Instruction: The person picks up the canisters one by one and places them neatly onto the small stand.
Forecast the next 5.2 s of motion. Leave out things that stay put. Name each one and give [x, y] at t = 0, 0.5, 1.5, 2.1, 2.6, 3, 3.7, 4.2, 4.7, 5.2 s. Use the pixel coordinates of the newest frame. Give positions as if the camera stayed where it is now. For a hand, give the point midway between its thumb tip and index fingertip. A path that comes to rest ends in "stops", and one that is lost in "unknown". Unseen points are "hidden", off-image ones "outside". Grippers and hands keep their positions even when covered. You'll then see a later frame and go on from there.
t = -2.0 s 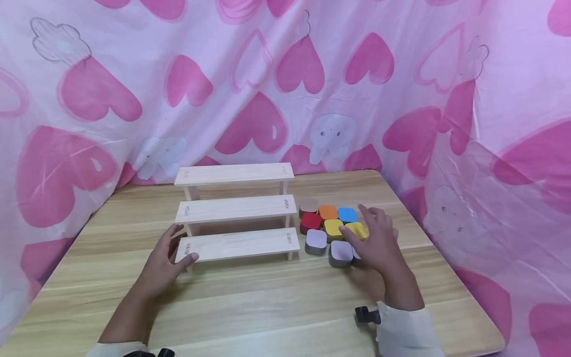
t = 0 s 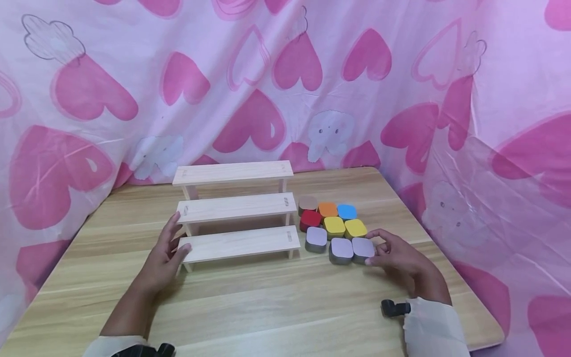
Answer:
lavender-lidded square tin: [363, 250] [363, 250] [377, 248] [372, 233] [356, 216] [339, 206] [290, 207] [255, 194] [220, 187] [200, 170]
right hand: [367, 251] [365, 253] [382, 250] [377, 233] [361, 216] [342, 208] [291, 207] [254, 196] [221, 187] [197, 167]

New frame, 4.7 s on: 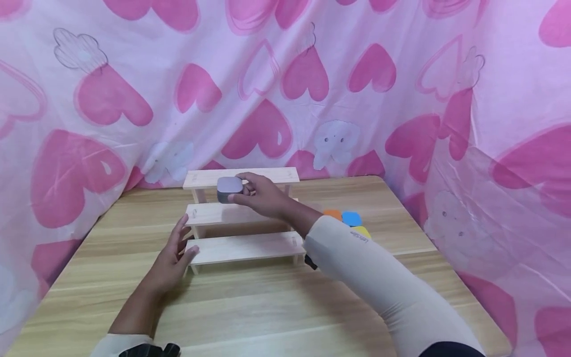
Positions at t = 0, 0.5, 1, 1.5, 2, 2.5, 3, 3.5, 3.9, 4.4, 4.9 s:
lavender-lidded square tin: [229, 189] [211, 173] stops
right hand: [230, 190] [208, 171] [210, 168] [207, 167] [208, 168] [207, 167] [218, 174] [249, 188] [278, 196] [312, 194] [340, 209]

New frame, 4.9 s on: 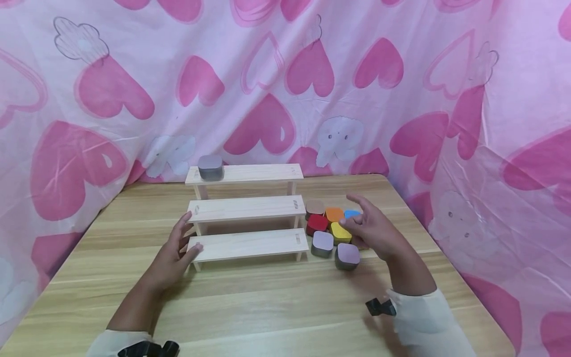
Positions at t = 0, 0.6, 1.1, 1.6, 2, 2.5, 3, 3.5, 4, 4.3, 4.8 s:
lavender-lidded square tin: [347, 256] [347, 256] [347, 256] [347, 256] [348, 256] [347, 256] [348, 257] [351, 255] [351, 252] [349, 241] [334, 219]
right hand: [343, 207] [354, 239] [352, 251] [351, 253] [350, 256] [348, 260] [349, 262] [351, 258] [352, 256] [351, 246] [335, 221]

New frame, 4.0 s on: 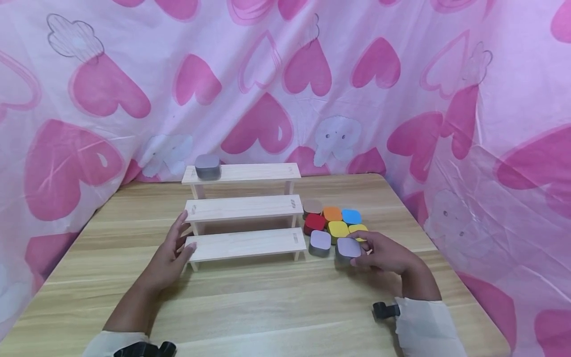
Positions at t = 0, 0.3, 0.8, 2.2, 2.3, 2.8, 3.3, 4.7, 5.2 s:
lavender-lidded square tin: [348, 251] [346, 240] [332, 218] [272, 176] [269, 174] [255, 165] [247, 165] stops
right hand: [349, 255] [348, 245] [332, 220] [273, 174] [268, 171] [254, 166] [247, 164] [258, 158] [279, 162]

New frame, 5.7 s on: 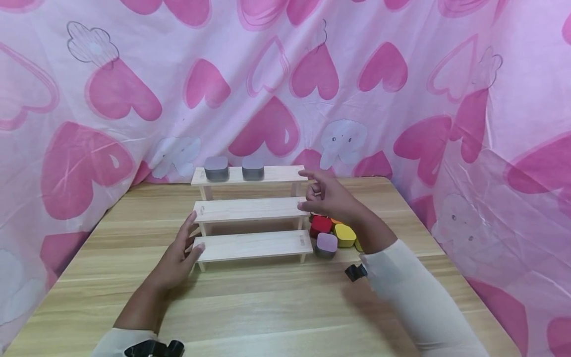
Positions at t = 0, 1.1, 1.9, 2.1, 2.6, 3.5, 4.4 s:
right hand: [299, 189] [326, 239] [328, 246] stops

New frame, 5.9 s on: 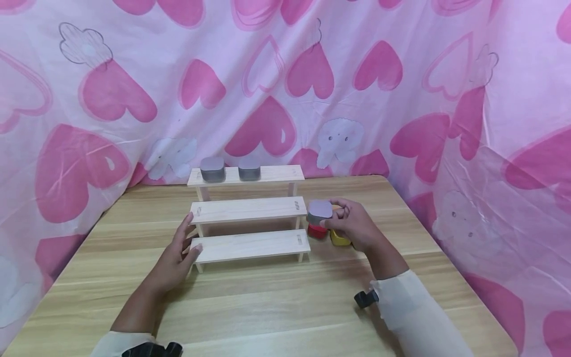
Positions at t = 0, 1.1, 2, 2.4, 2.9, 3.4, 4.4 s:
lavender-lidded square tin: [319, 213] [294, 170] [284, 167] stops
right hand: [324, 212] [296, 167] [283, 165] [282, 167] [290, 162] [305, 158] [344, 196]

